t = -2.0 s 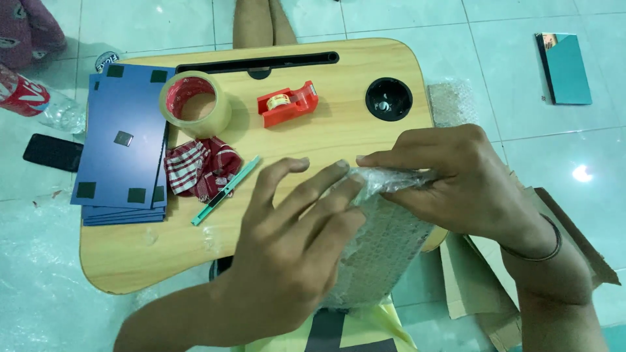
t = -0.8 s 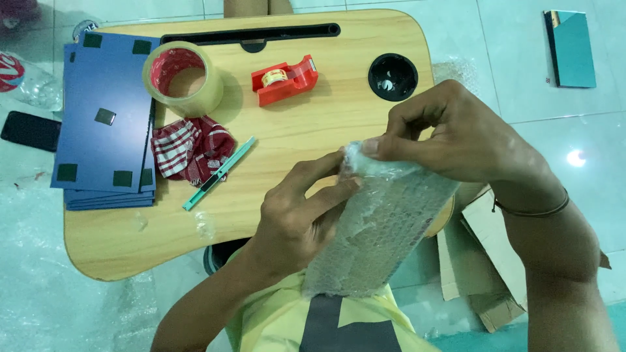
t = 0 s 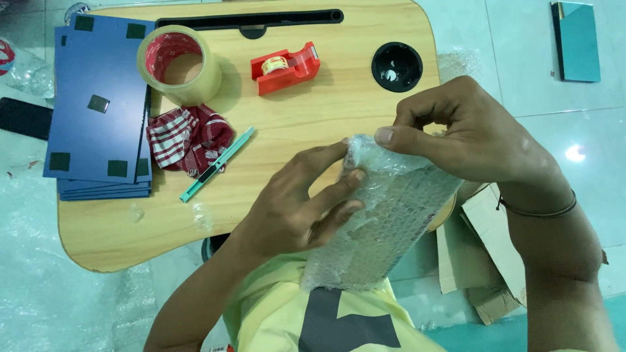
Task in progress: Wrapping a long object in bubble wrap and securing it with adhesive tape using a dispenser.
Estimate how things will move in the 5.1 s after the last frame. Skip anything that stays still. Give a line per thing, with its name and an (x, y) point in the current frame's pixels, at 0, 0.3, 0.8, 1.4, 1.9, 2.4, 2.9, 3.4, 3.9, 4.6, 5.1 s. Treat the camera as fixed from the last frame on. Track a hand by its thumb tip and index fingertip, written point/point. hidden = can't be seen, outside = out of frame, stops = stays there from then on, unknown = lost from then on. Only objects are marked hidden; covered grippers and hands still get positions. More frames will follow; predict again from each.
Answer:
long bubble-wrapped package: (377, 217) (378, 223) (377, 224) (372, 211) (374, 208) (362, 208) (352, 219) stops
red tape dispenser: (286, 69) (286, 69) (286, 69) (286, 69) (286, 69) (286, 69) (291, 67) (287, 65) (284, 51) (295, 55) (300, 56)
left hand: (357, 204)/(361, 177) (349, 222)/(355, 203) (366, 202)/(355, 146) (341, 196)/(345, 130) (336, 167)/(331, 113) (302, 119)/(276, 42) (279, 92)/(283, 37) (276, 84)/(284, 40) (279, 76)/(267, 24) (291, 82)/(276, 33) (293, 84)/(280, 32)
right hand: (387, 139)/(401, 157) (396, 138)/(401, 167) (392, 146)/(399, 168) (431, 169)/(426, 129) (428, 139)/(430, 121) (415, 130)/(424, 110) (313, 68)/(316, 41) (315, 69)/(322, 72) (343, 44)/(361, 57) (348, 45)/(357, 63) (352, 48)/(358, 62)

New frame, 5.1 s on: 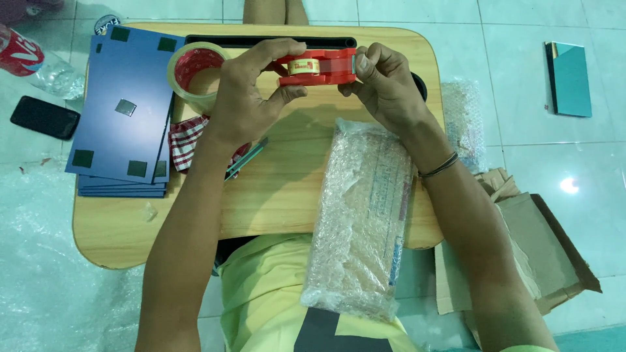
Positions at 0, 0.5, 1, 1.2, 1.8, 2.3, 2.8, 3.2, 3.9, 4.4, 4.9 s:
long bubble-wrapped package: (359, 219) (359, 219) (359, 219) (359, 219) (359, 219) (359, 219) (359, 219) (370, 212) (378, 215) (375, 221) (376, 220)
red tape dispenser: (318, 67) (322, 68) (320, 70) (315, 68) (297, 73) (309, 79) stops
left hand: (309, 93)/(302, 46) (313, 92)/(307, 46) (310, 93)/(305, 46) (310, 91)/(302, 44) (299, 98)/(286, 49) (326, 102)/(333, 99) (308, 79)/(308, 77) (353, 83)/(359, 79) (398, 126)/(399, 124) (401, 156)/(398, 157) (389, 162)/(395, 159)
right hand: (363, 64)/(368, 76) (368, 66)/(373, 74) (370, 70)/(374, 77) (378, 66)/(382, 77) (416, 34)/(371, 68) (365, 65)/(337, 107) (405, 49)/(390, 73) (415, 130)/(415, 119) (414, 139)/(417, 127) (405, 169)/(402, 138) (400, 173)/(402, 145)

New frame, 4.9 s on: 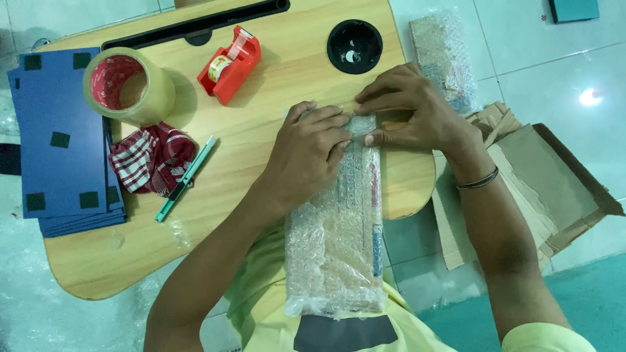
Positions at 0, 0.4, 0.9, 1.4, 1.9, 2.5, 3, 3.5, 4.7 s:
long bubble-wrapped package: (335, 210) (334, 212) (331, 213) (330, 207) (345, 175) (319, 158) (325, 146) outside outside
left hand: (344, 141)/(351, 136) (350, 172)/(346, 140) (358, 179)/(347, 139) (265, 218)/(253, 174) (303, 283)/(288, 211) (303, 233)/(252, 179) (298, 208)/(269, 169) (287, 13)/outside (241, 5)/outside
right hand: (364, 148)/(361, 116) (363, 148)/(360, 116) (363, 150)/(356, 114) (367, 146)/(364, 112) (422, 126)/(425, 96) (420, 163)/(428, 122) (398, 176)/(433, 96) (420, 1)/outside (373, 32)/outside

